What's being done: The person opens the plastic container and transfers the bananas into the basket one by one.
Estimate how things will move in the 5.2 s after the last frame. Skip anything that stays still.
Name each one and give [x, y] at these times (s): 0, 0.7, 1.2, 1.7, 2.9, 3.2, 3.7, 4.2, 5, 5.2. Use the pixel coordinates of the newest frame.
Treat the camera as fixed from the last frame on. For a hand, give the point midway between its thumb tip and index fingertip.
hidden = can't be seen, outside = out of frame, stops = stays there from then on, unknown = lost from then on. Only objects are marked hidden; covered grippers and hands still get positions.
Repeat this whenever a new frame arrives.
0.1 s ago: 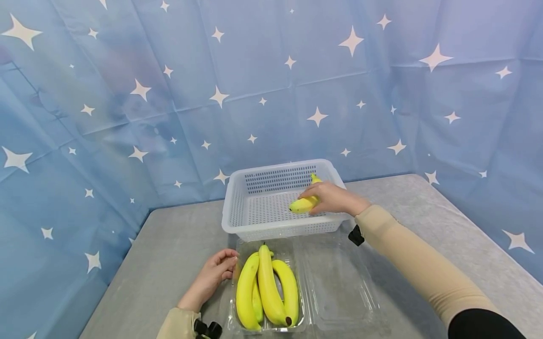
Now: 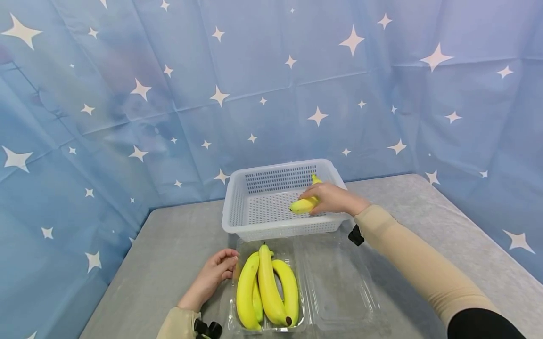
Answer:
yellow banana: [311, 200] [308, 207] [309, 210] [314, 210] [320, 206] stops
right hand: [311, 208] [309, 212] [312, 214] [314, 218] [307, 206] [296, 234] [274, 278] [257, 296] stops

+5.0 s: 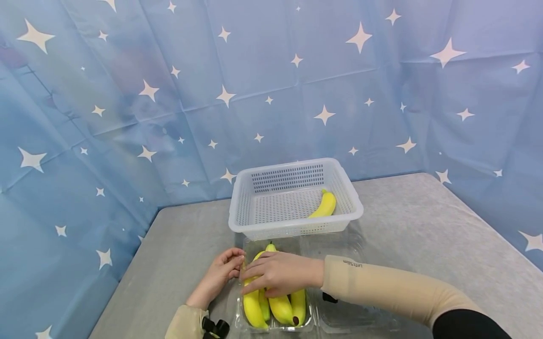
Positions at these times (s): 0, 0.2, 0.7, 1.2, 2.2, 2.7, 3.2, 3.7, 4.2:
yellow banana: [251, 292] [255, 293] [256, 291] [256, 289] [256, 283] [258, 276] [262, 263] [265, 250] [270, 236]
right hand: [258, 294] [259, 293] [260, 293] [261, 288] [263, 277] [267, 271] [271, 259] [275, 245] [279, 234]

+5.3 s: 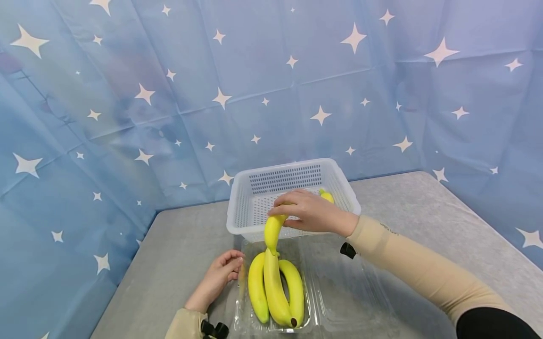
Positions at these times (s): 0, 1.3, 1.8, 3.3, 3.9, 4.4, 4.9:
yellow banana: [274, 221] [283, 203] [288, 198] [291, 204] [281, 209] [276, 219] [272, 224]
right hand: [284, 222] [292, 205] [296, 201] [297, 208] [286, 210] [281, 219] [281, 223]

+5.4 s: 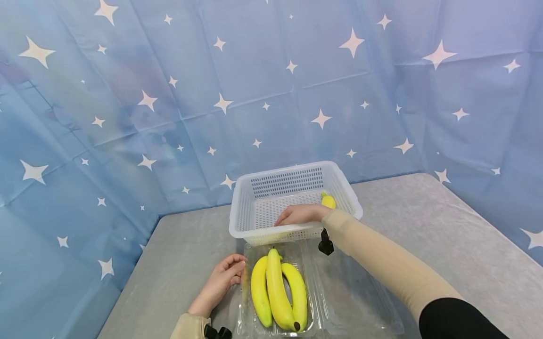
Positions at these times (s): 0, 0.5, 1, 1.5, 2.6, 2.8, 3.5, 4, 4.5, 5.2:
right hand: [283, 227] [283, 224] [284, 224] [285, 217] [282, 285] [282, 291] [281, 295] [279, 295] stops

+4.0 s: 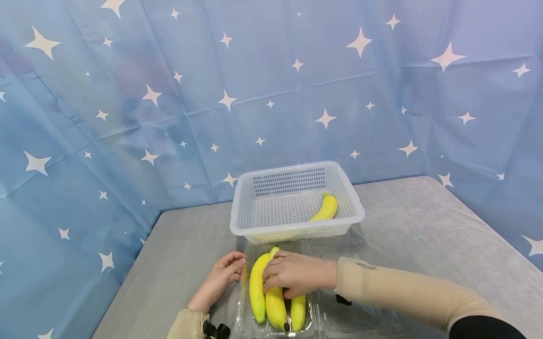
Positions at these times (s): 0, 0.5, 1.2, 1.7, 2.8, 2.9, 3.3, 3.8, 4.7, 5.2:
yellow banana with dark tip: [274, 291] [274, 291] [270, 288] [268, 285] [267, 281] [267, 281] [266, 279] [266, 275] [267, 266] [266, 267]
right hand: [279, 294] [279, 295] [277, 292] [274, 292] [273, 287] [273, 287] [272, 287] [272, 281] [274, 272] [273, 273]

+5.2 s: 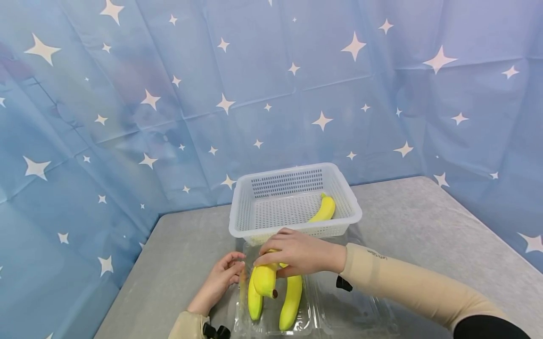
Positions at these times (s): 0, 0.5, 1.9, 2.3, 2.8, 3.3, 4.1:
yellow banana with dark tip: [266, 267] [267, 261] [274, 234] [276, 229] [279, 224] [281, 220] [285, 214]
right hand: [272, 273] [273, 266] [281, 238] [283, 234] [285, 230] [288, 225] [293, 219]

